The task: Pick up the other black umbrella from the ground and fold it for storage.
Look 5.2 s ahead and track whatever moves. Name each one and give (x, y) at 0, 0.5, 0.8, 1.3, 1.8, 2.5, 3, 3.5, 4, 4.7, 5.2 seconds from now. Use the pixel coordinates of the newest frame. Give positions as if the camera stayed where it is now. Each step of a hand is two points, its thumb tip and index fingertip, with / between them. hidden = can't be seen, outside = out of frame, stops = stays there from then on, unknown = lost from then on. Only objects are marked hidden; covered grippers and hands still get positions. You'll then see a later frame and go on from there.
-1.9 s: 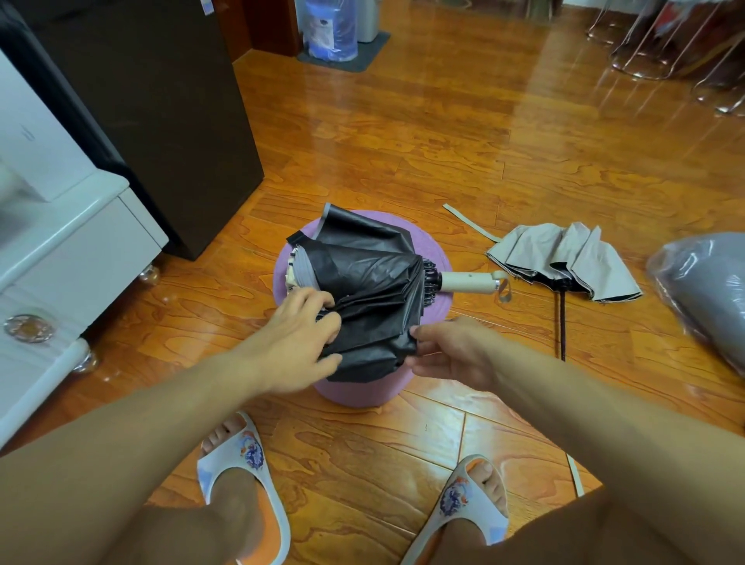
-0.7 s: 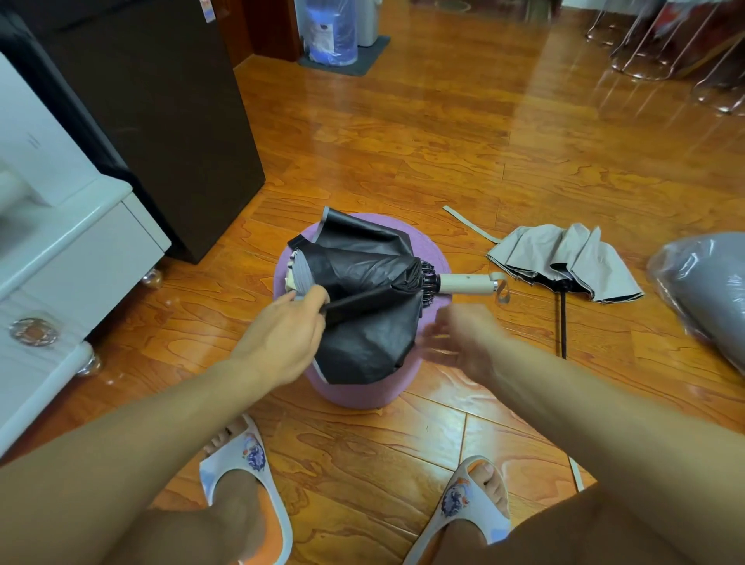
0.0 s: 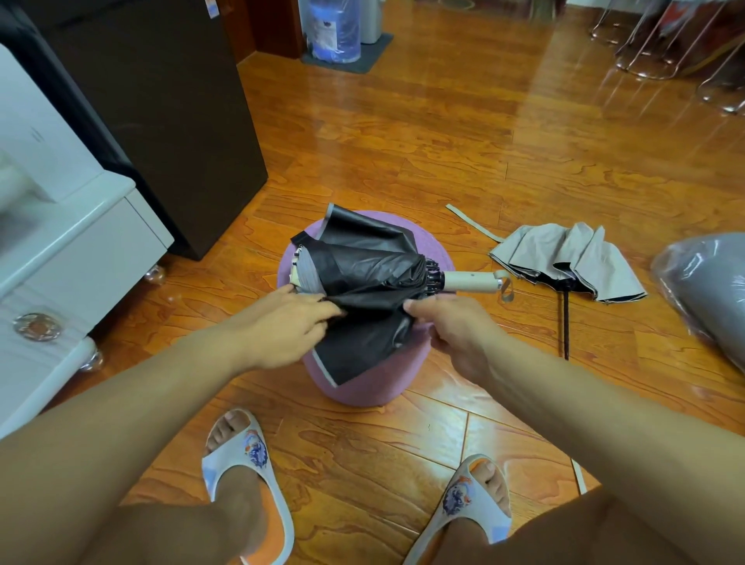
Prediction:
black folding umbrella with pale handle: (377, 289) (374, 278) (374, 278) (373, 277) (372, 287) (376, 287) (383, 284) (381, 297) (377, 301) stops
left hand: (325, 319)/(345, 312) (360, 327)/(346, 301) (330, 319)/(349, 301) (325, 327)/(357, 307) (337, 368)/(350, 342) (344, 321)/(342, 275) (350, 301)/(357, 258) (345, 298)/(354, 257) (342, 285)/(346, 267) (342, 306)/(363, 278) (334, 314)/(348, 285)
right hand: (404, 307)/(411, 309) (391, 309)/(376, 284) (395, 311)/(398, 285) (406, 275)/(411, 258) (393, 336)/(395, 330) (445, 299)/(453, 300) (445, 300)/(459, 310) (451, 295)/(457, 309) (456, 274)/(457, 287) (400, 285)/(411, 290) (387, 285)/(395, 276)

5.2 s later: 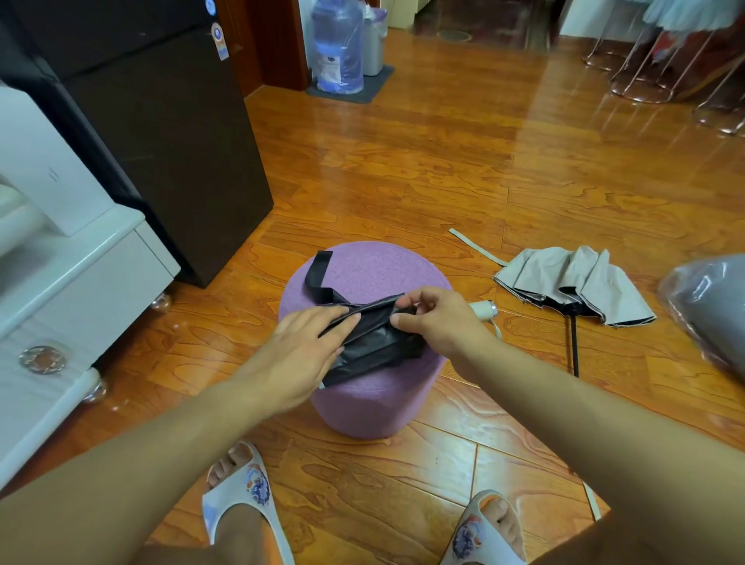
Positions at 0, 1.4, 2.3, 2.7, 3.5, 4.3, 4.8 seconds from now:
left hand: (338, 349)/(352, 318) (337, 339)/(354, 317) (333, 332)/(350, 315) (333, 332)/(351, 314) (333, 332)/(350, 315) (320, 346)/(355, 315) (325, 340)/(357, 319)
right hand: (391, 318)/(398, 309) (395, 308)/(389, 306) (403, 311)/(404, 306) (393, 317)/(393, 307) (418, 310)/(421, 297) (401, 322)/(404, 312) (423, 355)/(411, 329)

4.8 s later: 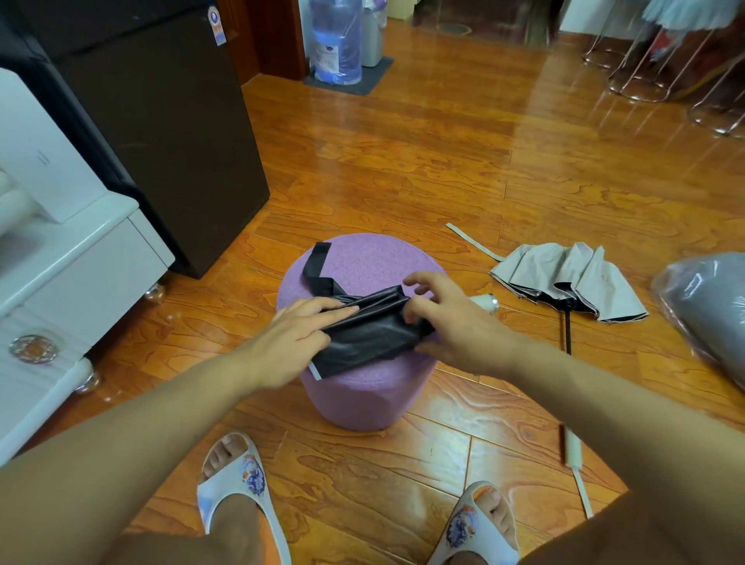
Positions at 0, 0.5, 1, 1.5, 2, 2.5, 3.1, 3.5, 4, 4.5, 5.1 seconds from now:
black folding umbrella with pale handle: (374, 330) (376, 332) (376, 330) (383, 324) (381, 328) (372, 321) (374, 312) stops
left hand: (324, 331)/(356, 311) (348, 373)/(357, 303) (346, 365)/(366, 309) (349, 364)/(366, 302) (336, 336)/(363, 303) (330, 320)/(355, 292) (341, 298)/(353, 284) (341, 297)/(354, 281) (335, 295)/(351, 283) (340, 302)/(355, 284) (343, 346)/(358, 280)
right hand: (421, 347)/(410, 321) (405, 302)/(398, 309) (438, 322)/(448, 315) (403, 333)/(408, 334) (404, 347)/(407, 332) (443, 332)/(444, 318) (408, 314)/(404, 309) (405, 300)/(393, 296) (391, 305)/(389, 301) (381, 305)/(404, 302) (388, 301)/(402, 307)

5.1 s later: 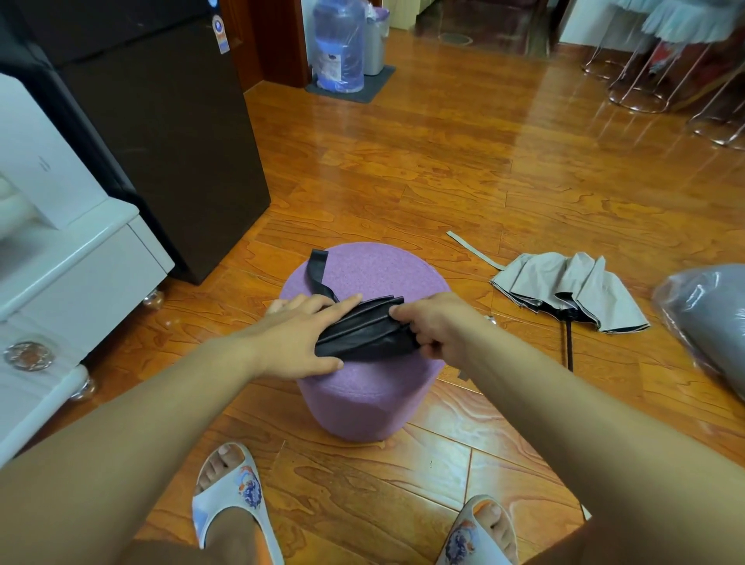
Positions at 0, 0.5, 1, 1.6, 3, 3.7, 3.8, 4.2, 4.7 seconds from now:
black folding umbrella with pale handle: (370, 327) (372, 330) (381, 341) (379, 335) (384, 327) (381, 289) (378, 272) (346, 264) (339, 281)
left hand: (343, 358)/(359, 291) (335, 361)/(360, 295) (334, 364)/(355, 307) (329, 374)/(348, 304) (351, 354)/(352, 304) (353, 283)/(347, 249) (335, 258)/(340, 229) (276, 226)/(288, 229) (277, 256)/(247, 232)
right hand: (389, 313)/(403, 319) (430, 359)/(422, 294) (442, 350)/(445, 340) (445, 339)/(438, 330) (438, 337)/(436, 326) (433, 341)/(447, 342) (433, 329)/(449, 330) (429, 333)/(456, 336) (433, 342)/(442, 331)

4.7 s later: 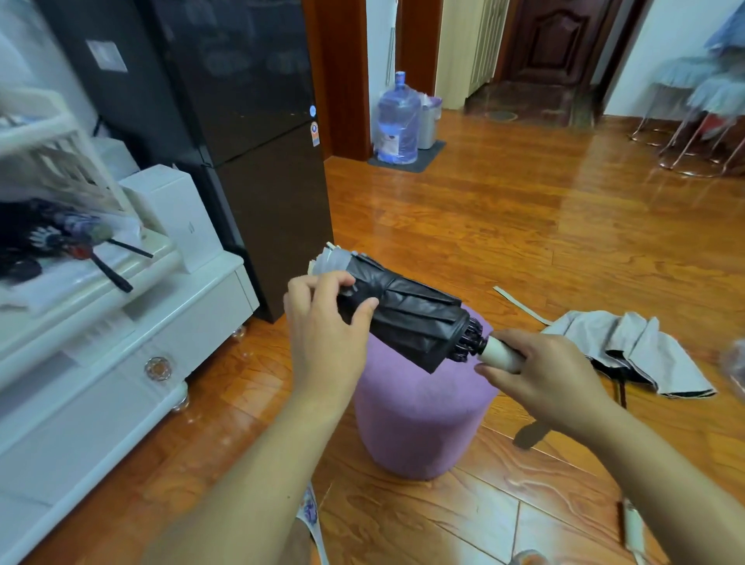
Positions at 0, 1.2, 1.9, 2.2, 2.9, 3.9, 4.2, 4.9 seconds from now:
black folding umbrella with pale handle: (412, 318) (433, 310) (426, 335) (434, 357) (437, 355) (431, 348) stops
left hand: (372, 299)/(355, 282) (376, 354)/(395, 350) (390, 342)/(401, 333) (411, 357)/(418, 351) (420, 328)/(425, 337) (423, 313)/(426, 320) (413, 335)/(417, 336) (406, 355)/(410, 361)
right hand: (480, 369)/(487, 360) (495, 357)/(505, 349) (486, 365)/(481, 386) (477, 375)/(487, 395) (489, 356)/(496, 333) (436, 363)/(427, 328) stops

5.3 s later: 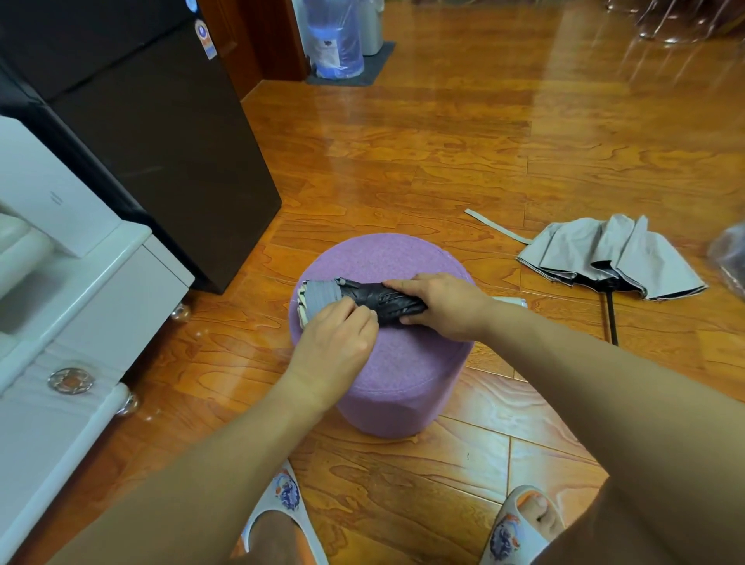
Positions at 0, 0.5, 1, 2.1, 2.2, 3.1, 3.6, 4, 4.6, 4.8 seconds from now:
black folding umbrella with pale handle: (390, 303) (392, 295) (318, 305) (249, 308) (251, 305) (331, 308) (323, 317) (320, 314) (361, 443) (356, 451)
left hand: (357, 322)/(362, 322) (374, 334)/(366, 327) (264, 255)/(314, 273) (175, 253)/(223, 249) (173, 250)/(227, 239) (315, 320)/(278, 235) (329, 313)/(290, 237) (329, 306)/(314, 238) (360, 410)/(404, 349) (379, 419)/(408, 359)
right hand: (399, 319)/(383, 278) (473, 330)/(487, 319) (474, 347)/(477, 335) (328, 336)/(346, 334) (324, 342)/(340, 349) (360, 403)/(344, 358) (353, 319)/(363, 281) (352, 291)/(353, 297) (392, 347)/(375, 325) (396, 350)/(384, 332)

